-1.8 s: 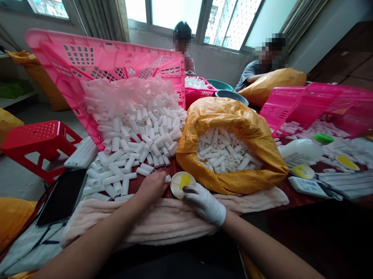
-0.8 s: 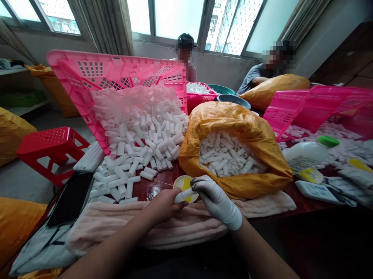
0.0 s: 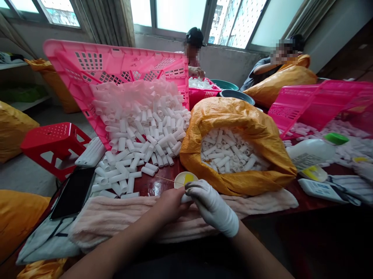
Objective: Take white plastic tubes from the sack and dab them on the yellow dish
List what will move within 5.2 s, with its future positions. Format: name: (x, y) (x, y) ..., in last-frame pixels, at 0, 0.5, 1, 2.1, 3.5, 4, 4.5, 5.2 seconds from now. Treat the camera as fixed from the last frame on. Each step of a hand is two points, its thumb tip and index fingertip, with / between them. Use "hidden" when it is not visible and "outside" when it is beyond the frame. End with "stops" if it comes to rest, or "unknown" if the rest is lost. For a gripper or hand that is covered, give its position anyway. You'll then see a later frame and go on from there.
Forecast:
white plastic tube: (186, 198) (189, 213) hidden hidden hidden hidden hidden hidden
white plastic tube: hidden hidden hidden (173, 184) (177, 185) (187, 204) (193, 208) hidden
left hand: (190, 201)/(187, 199) (190, 224)/(192, 215) (153, 172)/(149, 174) (171, 185)/(171, 185) (176, 188)/(174, 188) (190, 213)/(187, 213) (196, 218)/(192, 216) (156, 170)/(155, 169)
right hand: (197, 192)/(190, 187) (203, 207)/(200, 210) (273, 219)/(271, 213) (197, 177)/(191, 176) (200, 181)/(199, 174) (192, 195)/(192, 204) (197, 192)/(195, 201) (271, 214)/(268, 209)

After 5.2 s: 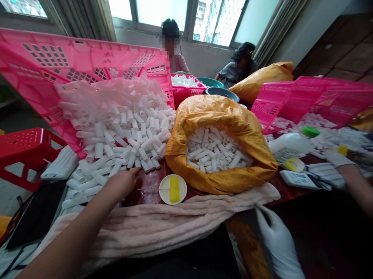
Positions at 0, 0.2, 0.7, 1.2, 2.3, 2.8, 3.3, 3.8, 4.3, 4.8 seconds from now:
white plastic tube: hidden (144, 171) (156, 186) (156, 189) (150, 185) (147, 183) (153, 186) stops
white plastic tube insert: hidden hidden hidden (194, 191) (186, 187) (177, 187) (185, 179) (183, 173) (174, 177) (172, 177)
yellow sponge pad: (174, 189) (174, 189) (174, 189) (174, 189) (173, 186) (169, 178) (174, 185) (173, 191) stops
left hand: (140, 176)/(139, 174) (144, 178)/(145, 163) (154, 190)/(155, 190) (155, 193)/(155, 193) (157, 188)/(152, 192) (149, 185)/(148, 187) (155, 189)/(150, 193) (157, 188)/(152, 193) (156, 191)/(151, 195) (156, 190)/(152, 194)
right hand: (256, 210)/(254, 205) (217, 161)/(211, 155) (190, 159)/(193, 150) (195, 177)/(198, 180) (190, 185)/(187, 183) (181, 186)/(179, 182) (190, 180)/(189, 175) (189, 174)/(186, 169) (180, 177)/(174, 176) (178, 177)/(173, 173)

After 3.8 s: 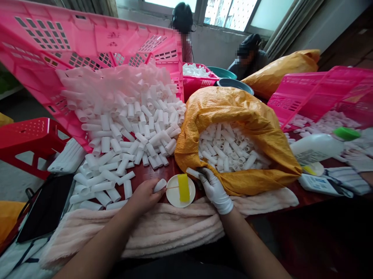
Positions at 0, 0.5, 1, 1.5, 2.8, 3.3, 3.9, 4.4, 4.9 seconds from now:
white plastic tube: (160, 185) (162, 187) (162, 186) (162, 185) (174, 194) (181, 219) hidden hidden hidden
white plastic tube insert: (194, 173) (184, 176) (182, 177) (185, 176) (180, 195) hidden hidden hidden hidden
white plastic tube: (128, 188) (128, 188) (128, 188) (128, 188) (128, 188) (128, 188) (138, 198) (139, 199) (152, 177)
left hand: (166, 187)/(160, 192) (164, 190)/(159, 194) (164, 189)/(160, 193) (164, 189)/(159, 193) (175, 197)/(174, 194) (182, 231)/(183, 219) (132, 184)/(137, 186) (129, 197)/(138, 194) (154, 179)/(154, 174)
right hand: (200, 174)/(196, 169) (191, 178)/(184, 175) (189, 177)/(183, 172) (190, 177)/(185, 173) (183, 194)/(179, 191) (198, 210)/(195, 210) (257, 189)/(250, 181) (210, 149)/(214, 148) (195, 173)/(191, 170)

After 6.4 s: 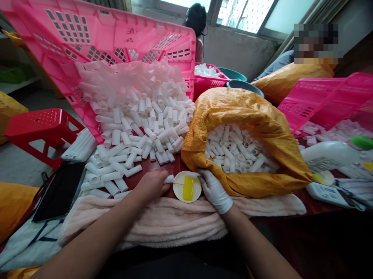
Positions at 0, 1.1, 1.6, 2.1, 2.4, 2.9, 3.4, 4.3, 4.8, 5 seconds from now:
white plastic tube: (169, 179) (182, 192) (183, 273) hidden hidden hidden hidden hidden hidden hidden
white plastic tube insert: (192, 174) (193, 189) hidden hidden hidden hidden hidden hidden hidden hidden
white plastic tube: (121, 200) (121, 200) (121, 200) (130, 193) (155, 181) (169, 181) (169, 182) (169, 183) (168, 180) (175, 188)
white plastic tube insert: hidden hidden hidden hidden hidden (200, 171) (191, 173) (189, 174) (190, 177) (189, 186)
left hand: (168, 182)/(165, 182) (182, 191)/(179, 189) (195, 263)/(192, 263) (126, 193)/(129, 191) (151, 182)/(153, 178) (167, 183)/(166, 184) (168, 184)/(167, 186) (168, 185)/(166, 187) (167, 182)/(166, 182) (176, 190)/(173, 189)
right hand: (199, 176)/(195, 171) (199, 194)/(197, 189) (198, 238)/(190, 237) (278, 247)/(277, 243) (244, 169)/(241, 166) (206, 172)/(199, 164) (196, 176)/(190, 170) (196, 178)/(192, 173) (202, 181)/(197, 177) (201, 189)/(200, 183)

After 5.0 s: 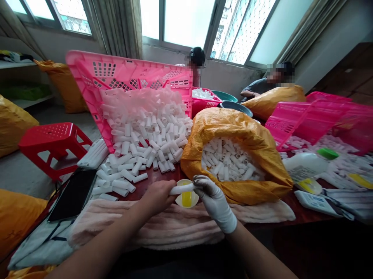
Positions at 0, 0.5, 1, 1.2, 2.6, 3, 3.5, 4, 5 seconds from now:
white plastic tube: (176, 190) (185, 210) hidden hidden hidden hidden hidden hidden hidden
white plastic tube: (140, 177) (140, 177) (149, 175) (153, 174) (173, 181) (173, 183) (173, 183) (180, 187) hidden
left hand: (176, 194)/(174, 194) (192, 223)/(189, 221) (145, 177)/(145, 180) (155, 175)/(152, 171) (172, 186)/(172, 182) (173, 187)/(173, 183) (173, 187)/(173, 182) (177, 194)/(182, 184) (153, 173)/(156, 174)
right hand: (198, 190)/(197, 184) (190, 196)/(186, 206) (271, 247)/(272, 245) (251, 199)/(246, 192) (194, 184)/(190, 181) (195, 183)/(190, 180) (195, 184)/(191, 182) (203, 184)/(201, 180) unknown

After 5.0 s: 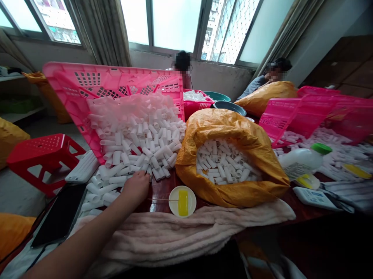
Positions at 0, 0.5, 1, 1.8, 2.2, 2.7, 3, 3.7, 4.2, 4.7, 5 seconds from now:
white plastic tube: (148, 185) (150, 184) (165, 196) (160, 197) (161, 196) (162, 197) (160, 197) (161, 200) (165, 203) (170, 229) (249, 251)
white plastic tube insert: hidden hidden hidden (179, 188) (182, 189) (183, 189) (182, 189) (180, 190) (178, 196) (236, 234) (268, 255)
left hand: (145, 183)/(149, 183) (148, 186)/(148, 180) (161, 199)/(164, 197) (164, 200)/(162, 202) (165, 200)/(162, 201) (166, 200)/(163, 201) (165, 200)/(162, 201) (165, 200)/(163, 201) (174, 201)/(170, 200) (188, 236)/(185, 234) (136, 196)/(140, 197)

